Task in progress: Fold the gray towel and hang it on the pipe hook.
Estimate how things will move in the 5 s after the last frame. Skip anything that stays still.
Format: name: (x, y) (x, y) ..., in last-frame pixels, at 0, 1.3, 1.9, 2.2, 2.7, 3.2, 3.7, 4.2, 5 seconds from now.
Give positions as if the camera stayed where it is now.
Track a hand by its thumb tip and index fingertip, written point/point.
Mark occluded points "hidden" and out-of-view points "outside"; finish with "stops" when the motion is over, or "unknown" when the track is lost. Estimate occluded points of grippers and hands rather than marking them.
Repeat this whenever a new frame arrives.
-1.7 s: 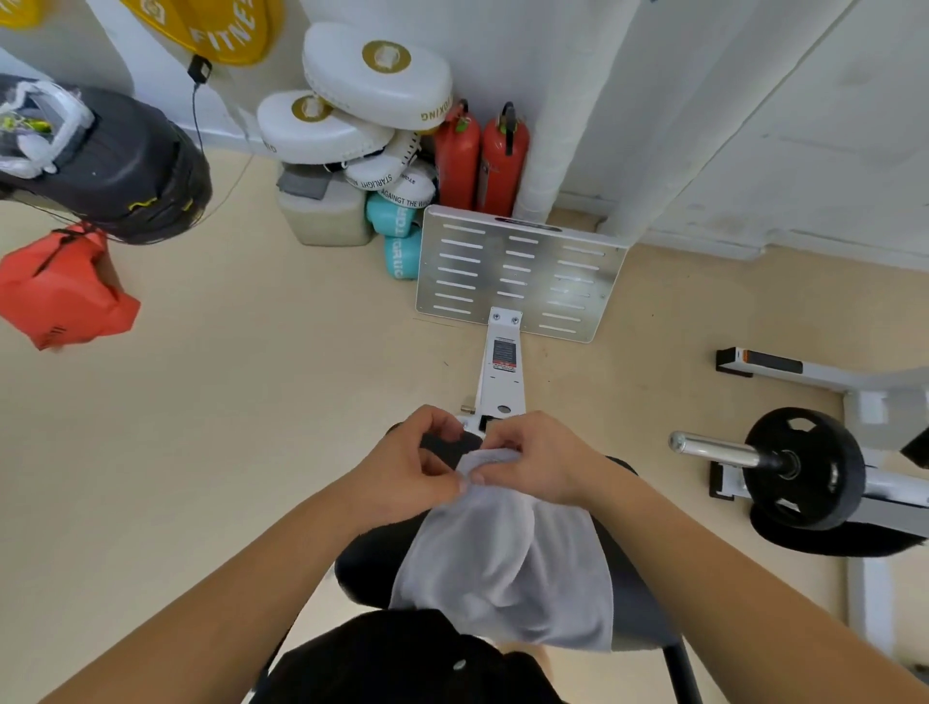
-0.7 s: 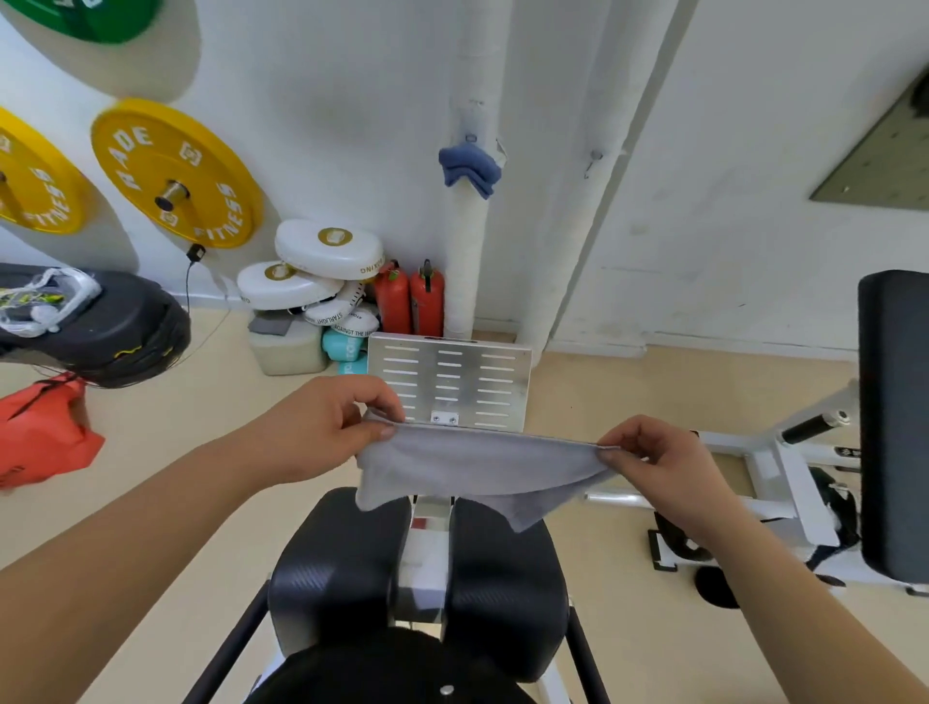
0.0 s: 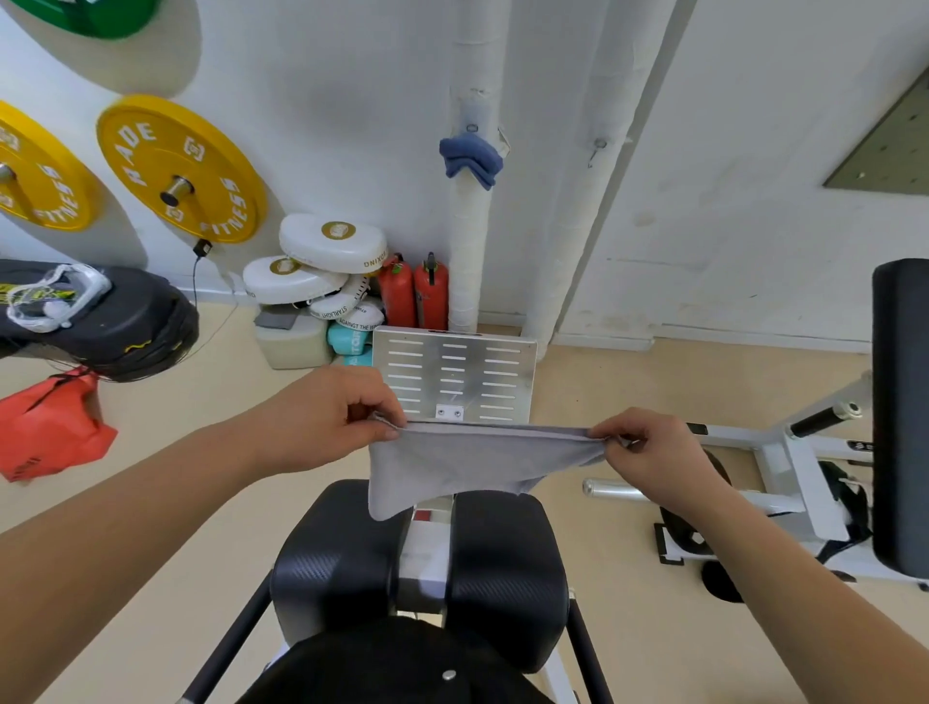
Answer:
gray towel: (472, 457) (446, 447) (372, 551) (313, 576) (315, 573) (353, 541) (351, 543) (336, 520) (296, 550)
left hand: (394, 435)/(403, 430) (333, 439)/(333, 436) (255, 587)/(272, 582) (186, 627)/(201, 625) (220, 552)/(218, 556) (275, 497)/(276, 503) (296, 508)/(293, 522) (280, 491)/(284, 492) (234, 501)/(235, 511)
right hand: (615, 447)/(589, 440) (562, 467)/(556, 439) (458, 598)/(457, 599) (410, 639)/(405, 641) (411, 571)/(412, 574) (429, 508)/(433, 508) (402, 508)/(397, 497) (390, 492)/(406, 505) (364, 535)/(383, 517)

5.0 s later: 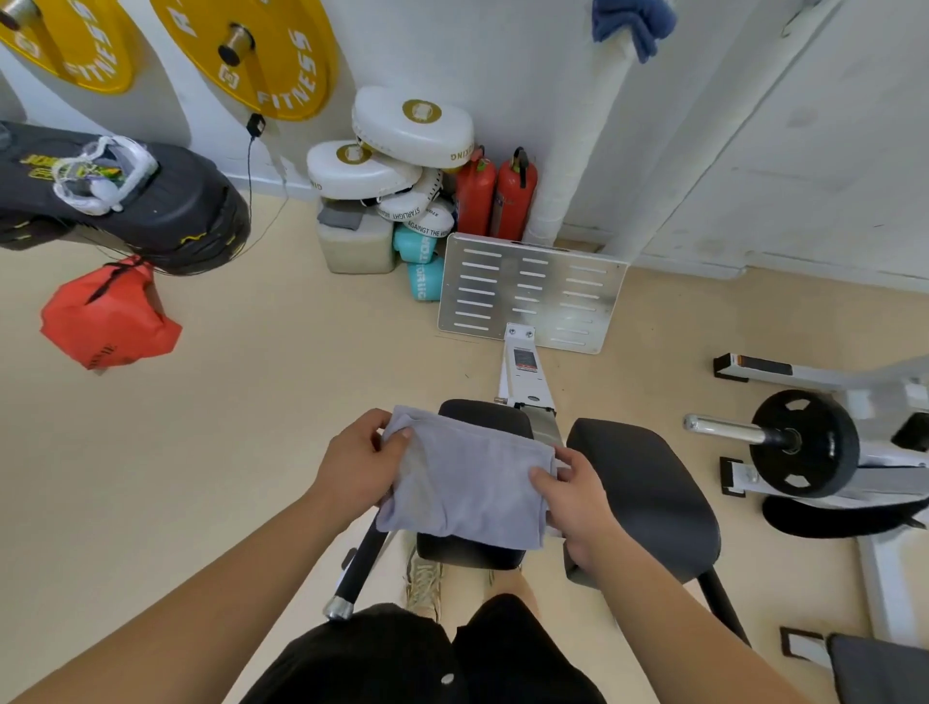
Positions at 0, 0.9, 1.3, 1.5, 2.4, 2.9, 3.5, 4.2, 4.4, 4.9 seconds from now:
gray towel: (467, 479) (483, 466) (476, 424) (507, 410) (485, 465) (488, 482) (482, 554) outside (197, 658) (10, 300)
left hand: (406, 426)/(406, 436) (458, 441)/(436, 423) (456, 442)/(453, 413) (474, 453)/(494, 424) (453, 432)/(438, 427) (489, 456)/(472, 442) (475, 593)/(477, 509) outside/(359, 631) (176, 673)/(207, 586) outside
right hand: (530, 468)/(543, 449) (511, 434)/(500, 422) (514, 444)/(528, 420) (516, 450)/(542, 371) (522, 448)/(522, 458) (519, 499)/(513, 480) (495, 573)/(473, 532) (375, 690)/(394, 568) (246, 628)/(222, 514) (53, 286)/(73, 287)

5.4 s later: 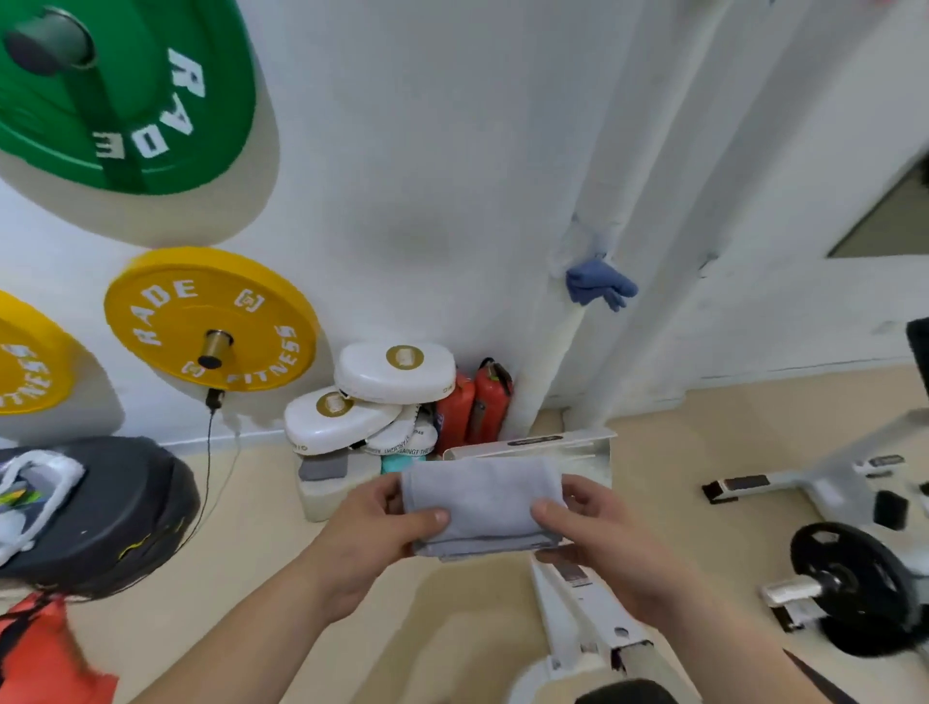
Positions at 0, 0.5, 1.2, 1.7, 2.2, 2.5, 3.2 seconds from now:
gray towel: (483, 504) (602, 289) (745, 224) (731, 256) (720, 276) (712, 276) (706, 275)
left hand: (443, 523)/(442, 490) (580, 276)/(577, 269) (721, 218)/(730, 212) (705, 257)/(707, 257) (692, 282)/(710, 267) (697, 281)/(711, 273) (683, 285)/(696, 266)
right hand: (532, 505)/(527, 492) (644, 286)/(638, 297) (782, 221)/(785, 224) (755, 259)/(762, 242) (727, 272)/(727, 270) (729, 273)/(720, 274) (707, 262)/(705, 274)

